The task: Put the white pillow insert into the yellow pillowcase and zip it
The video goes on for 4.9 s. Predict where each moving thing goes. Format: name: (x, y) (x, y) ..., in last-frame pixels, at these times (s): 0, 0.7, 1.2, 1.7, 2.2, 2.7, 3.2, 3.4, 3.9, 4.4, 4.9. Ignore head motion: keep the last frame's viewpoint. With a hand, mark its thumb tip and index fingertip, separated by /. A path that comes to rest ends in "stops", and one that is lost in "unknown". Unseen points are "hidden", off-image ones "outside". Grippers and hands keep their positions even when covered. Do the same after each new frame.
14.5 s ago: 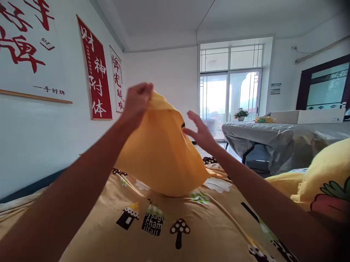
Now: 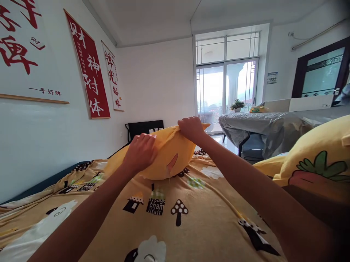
yellow pillowcase with rabbit and carrot print: (161, 154) (143, 172) (130, 184) (166, 211) (170, 211) (158, 213) (159, 214) (156, 210) (163, 211) (168, 208) (168, 208)
white pillow insert: hidden hidden (159, 182) (176, 197) (178, 195) (167, 200) (165, 201) (162, 196) (170, 196) stops
right hand: (185, 126)/(183, 129) (200, 162)/(198, 154) (207, 149)/(201, 152) (210, 173)/(213, 174) (199, 201)/(195, 178) (202, 200)/(203, 181) (203, 197)/(208, 185) unknown

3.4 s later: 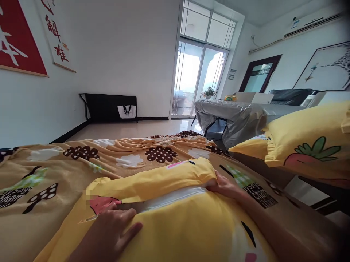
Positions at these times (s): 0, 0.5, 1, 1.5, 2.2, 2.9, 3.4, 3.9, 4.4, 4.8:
yellow pillowcase with rabbit and carrot print: (167, 222) (171, 217) (176, 210) (177, 210) (177, 211) (175, 213) (175, 213) (175, 217) stops
white pillow insert: (170, 198) (176, 194) stops
left hand: (141, 223)/(132, 233) (147, 213)/(138, 224) (144, 209)/(134, 222) (143, 206)/(133, 220) (140, 207)/(132, 217) (139, 208)/(134, 217) (138, 210)/(135, 215) (138, 210)/(134, 218) stops

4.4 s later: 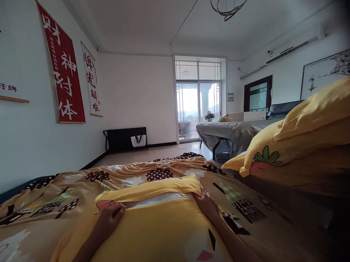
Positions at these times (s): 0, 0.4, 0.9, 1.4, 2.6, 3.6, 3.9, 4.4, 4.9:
yellow pillowcase with rabbit and carrot print: (155, 220) (154, 219) (155, 218) (155, 216) (157, 216) (152, 219) (155, 221) (156, 227) (151, 239)
white pillow insert: (157, 199) (157, 199) (157, 199) (157, 199) (141, 180) (149, 207) hidden hidden hidden
left hand: (125, 206)/(125, 215) (125, 206)/(124, 215) (125, 207)/(124, 215) (125, 207)/(123, 216) (123, 178)/(121, 183) (124, 219)/(127, 207) (119, 211)/(122, 215) (108, 212)/(108, 221) (92, 247)/(94, 253)
right hand: (194, 191)/(201, 187) (194, 192)/(201, 188) (195, 192)/(201, 188) (195, 192)/(199, 183) (184, 169)/(184, 172) (185, 198)/(183, 198) (187, 194)/(186, 194) (196, 193)/(196, 198) (199, 214)/(202, 215)

